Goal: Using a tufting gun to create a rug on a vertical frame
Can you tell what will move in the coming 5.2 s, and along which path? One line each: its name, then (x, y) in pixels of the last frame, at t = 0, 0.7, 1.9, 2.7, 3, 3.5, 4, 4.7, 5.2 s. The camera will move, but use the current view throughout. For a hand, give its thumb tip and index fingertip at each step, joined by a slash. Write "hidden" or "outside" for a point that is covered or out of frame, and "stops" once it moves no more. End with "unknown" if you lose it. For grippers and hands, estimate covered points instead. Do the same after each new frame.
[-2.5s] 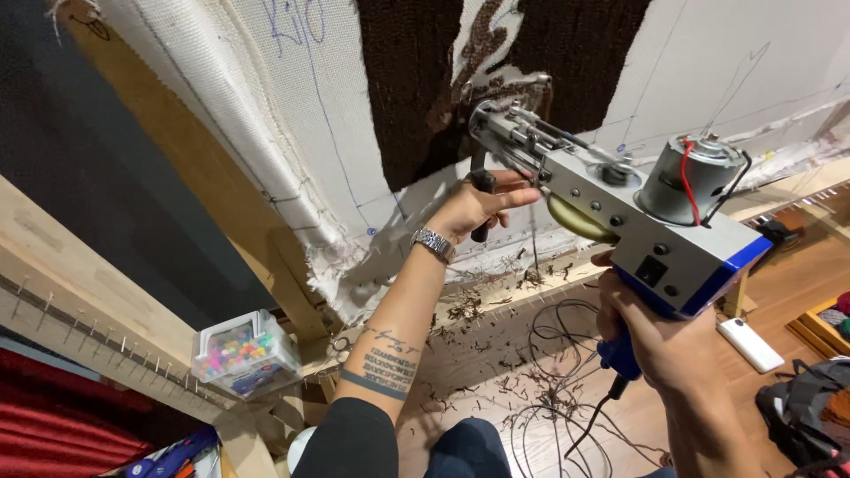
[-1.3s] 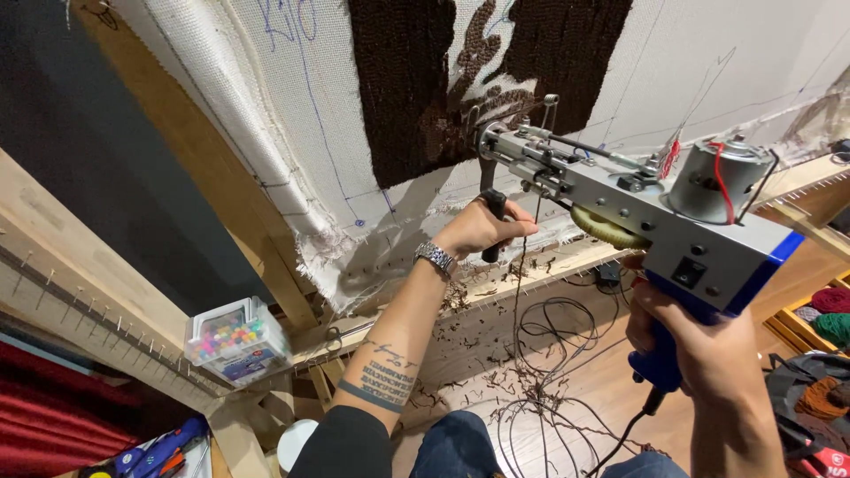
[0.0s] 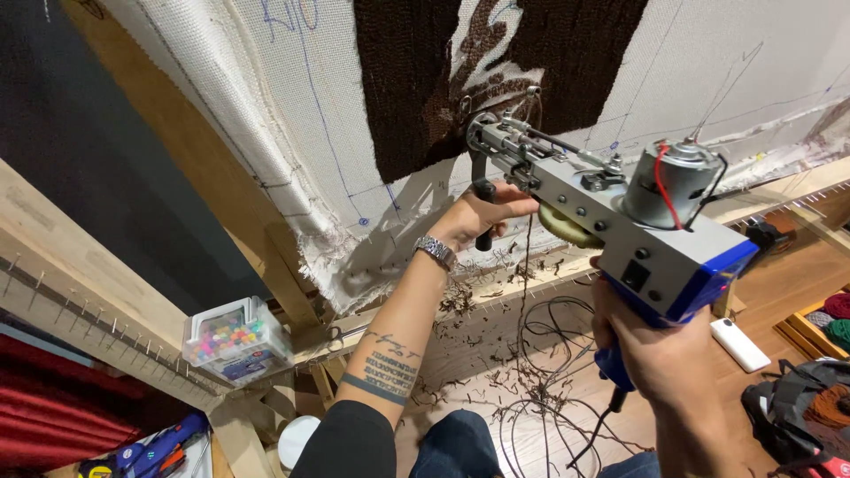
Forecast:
silver and blue tufting gun: (622, 223) (587, 220) (745, 271) (737, 276) (730, 265) (691, 238) (676, 228) (640, 235) (663, 245)
left hand: (535, 206)/(527, 208) (504, 187)/(502, 186) (467, 148)/(456, 129) (481, 122)/(471, 106) (552, 207)/(534, 187) (570, 215)/(557, 219) (567, 209)/(555, 211) (548, 211)/(529, 205) (565, 218)/(542, 216)
right hand: (594, 284)/(603, 284) (557, 284)/(573, 269) (721, 348)/(705, 323) (712, 354)/(697, 330) (712, 345)/(695, 326) (679, 314)/(660, 291) (662, 299)/(651, 274) (623, 303)/(635, 294) (645, 306)/(637, 286)

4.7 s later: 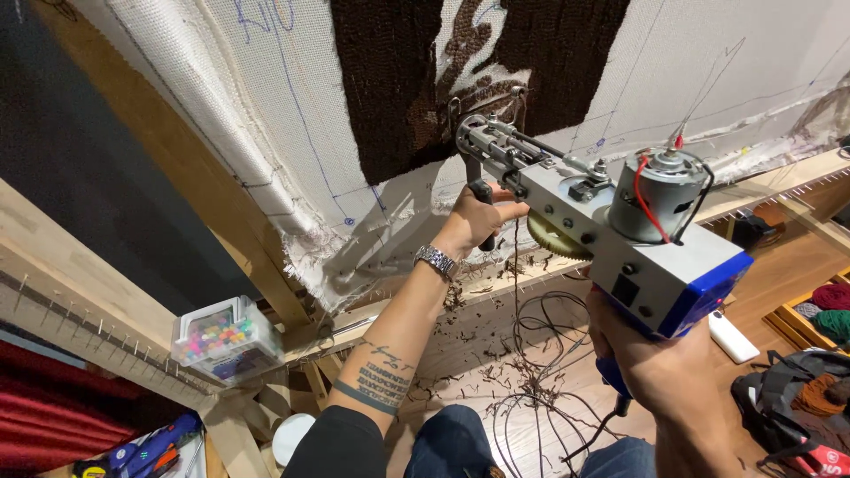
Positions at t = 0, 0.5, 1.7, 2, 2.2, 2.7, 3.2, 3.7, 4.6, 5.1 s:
silver and blue tufting gun: (614, 228) (635, 238) (589, 214) (579, 213) (583, 214) (577, 205) (624, 217) (709, 244) (644, 221) (623, 226)
left hand: (527, 206)/(510, 200) (543, 212)/(522, 211) (510, 191)/(502, 180) (505, 186)/(500, 178) (502, 184)/(485, 173) (496, 176)/(495, 173) (519, 190)/(505, 191) (566, 213)/(565, 216) (536, 214)/(537, 217) (534, 207)/(536, 208)
right hand: (593, 295)/(605, 286) (614, 298)/(608, 278) (572, 276)/(591, 270) (551, 273)/(560, 270) (559, 279)/(568, 269) (546, 253)/(548, 246) (602, 281)/(597, 263) (690, 322)/(677, 297) (630, 295)/(617, 268) (601, 289)/(608, 284)

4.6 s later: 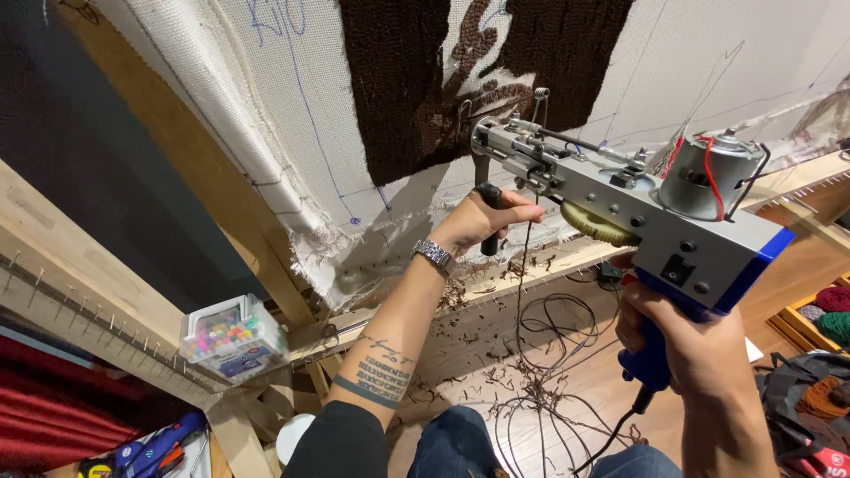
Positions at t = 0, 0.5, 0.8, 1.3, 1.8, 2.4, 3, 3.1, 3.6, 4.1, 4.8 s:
silver and blue tufting gun: (644, 216) (624, 222) (566, 224) (577, 218) (572, 208) (644, 237) (713, 246) (688, 243) (643, 224) (628, 229) (624, 218)
left hand: (538, 212)/(539, 214) (536, 204)/(539, 206) (499, 194)/(497, 187) (494, 185)/(488, 175) (493, 176)/(484, 171) (532, 207)/(531, 205) (561, 220)/(576, 212) (552, 214)/(558, 220) (532, 206)/(544, 205) (532, 204)/(534, 215) (530, 195)/(531, 208)
right hand: (631, 288)/(618, 262) (602, 282)/(609, 277) (554, 286)/(571, 244) (549, 265)/(565, 270) (547, 273)/(566, 257) (625, 294)/(629, 284) (690, 322)/(675, 309) (667, 318)/(652, 287) (627, 293)/(626, 277) (606, 289)/(602, 264) (602, 278)/(598, 263)

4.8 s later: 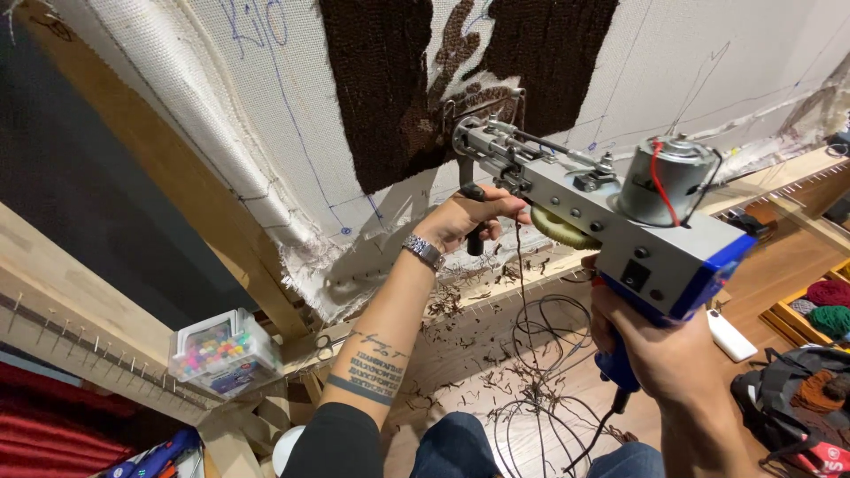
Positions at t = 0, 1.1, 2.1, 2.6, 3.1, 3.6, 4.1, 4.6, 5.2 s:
silver and blue tufting gun: (618, 226) (624, 235) (578, 219) (566, 225) (547, 221) (547, 217) (561, 213) (577, 201) (585, 197)
left hand: (522, 203)/(524, 215) (519, 206)/(527, 207) (499, 192)/(496, 187) (474, 191)/(460, 194) (454, 182)/(446, 201) (453, 180)/(441, 205) (465, 178)/(448, 200) (472, 168)/(465, 183) (472, 170)/(464, 180)
right hand: (597, 289)/(592, 273) (606, 290)/(598, 266) (562, 283)/(573, 292) (517, 286)/(515, 279) (491, 275)/(501, 300) (486, 274)/(486, 273) (510, 269)/(511, 279) (530, 258)/(523, 255) (535, 253)/(523, 245)

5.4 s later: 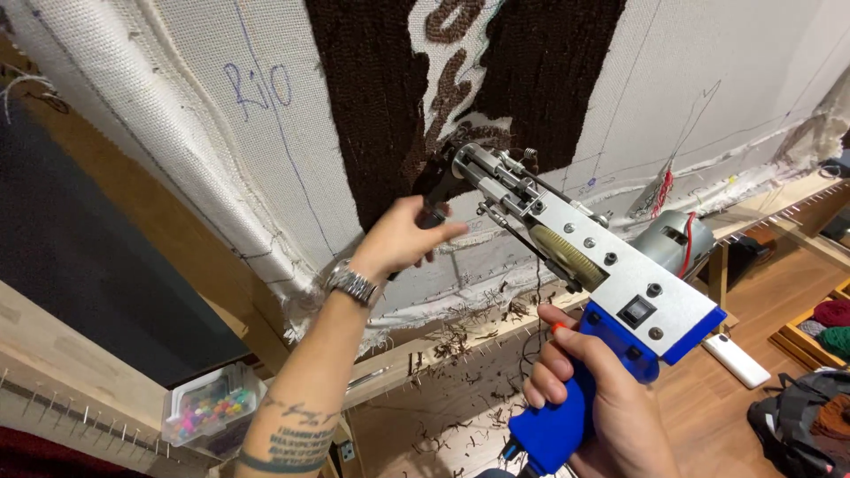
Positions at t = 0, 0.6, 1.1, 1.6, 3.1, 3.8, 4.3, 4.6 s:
silver and blue tufting gun: (611, 263) (597, 252) (611, 256) (611, 268) (661, 321) (432, 371) (441, 372) (451, 352)
left hand: (466, 231)/(445, 236) (449, 206)/(409, 212) (456, 208)/(421, 218) (443, 215)/(425, 191) (517, 314)/(522, 327) (324, 415)/(345, 402) (354, 413)/(367, 415) (388, 394)/(394, 420)
right hand: (558, 330)/(537, 310) (546, 302)/(537, 291) (560, 311)/(544, 295) (564, 326)/(549, 321) (731, 397)/(684, 378) (461, 164)/(467, 157) (483, 163)/(482, 165) (476, 169)/(483, 161)

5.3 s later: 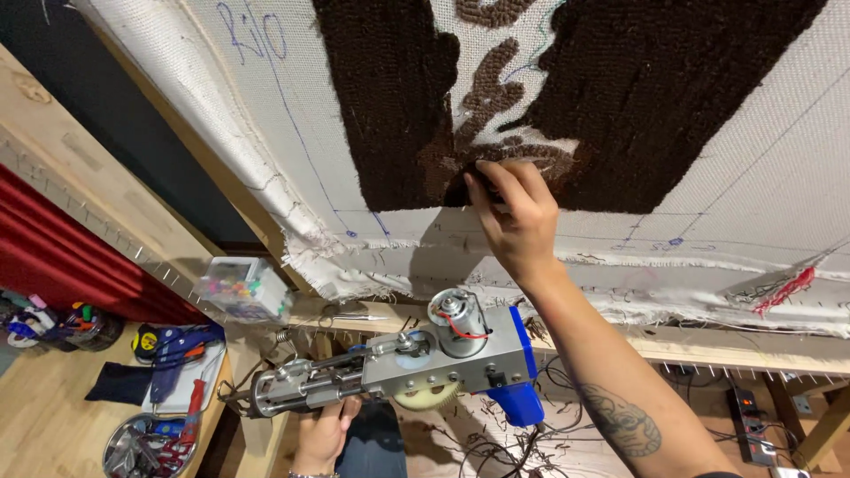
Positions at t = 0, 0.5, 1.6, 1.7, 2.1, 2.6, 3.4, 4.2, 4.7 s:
silver and blue tufting gun: (422, 372) (419, 368) (403, 394) (400, 394) (412, 388) (408, 393) (423, 387) (408, 388) (399, 395)
left hand: (341, 385)/(341, 410) (340, 372)/(330, 394) (324, 415)/(327, 410) (317, 405)/(321, 406) (328, 399)/(334, 406) (326, 397)/(335, 410) (329, 384)/(343, 393) (318, 388)/(335, 399) (293, 394)/(313, 388)
right hand: (472, 178)/(482, 165) (469, 185)/(478, 175) (460, 198)/(459, 195) (448, 206)/(441, 199) (424, 186)/(429, 178) (450, 209)/(446, 204) (428, 206)/(433, 205) (441, 202)/(442, 201) (427, 219)/(425, 204)

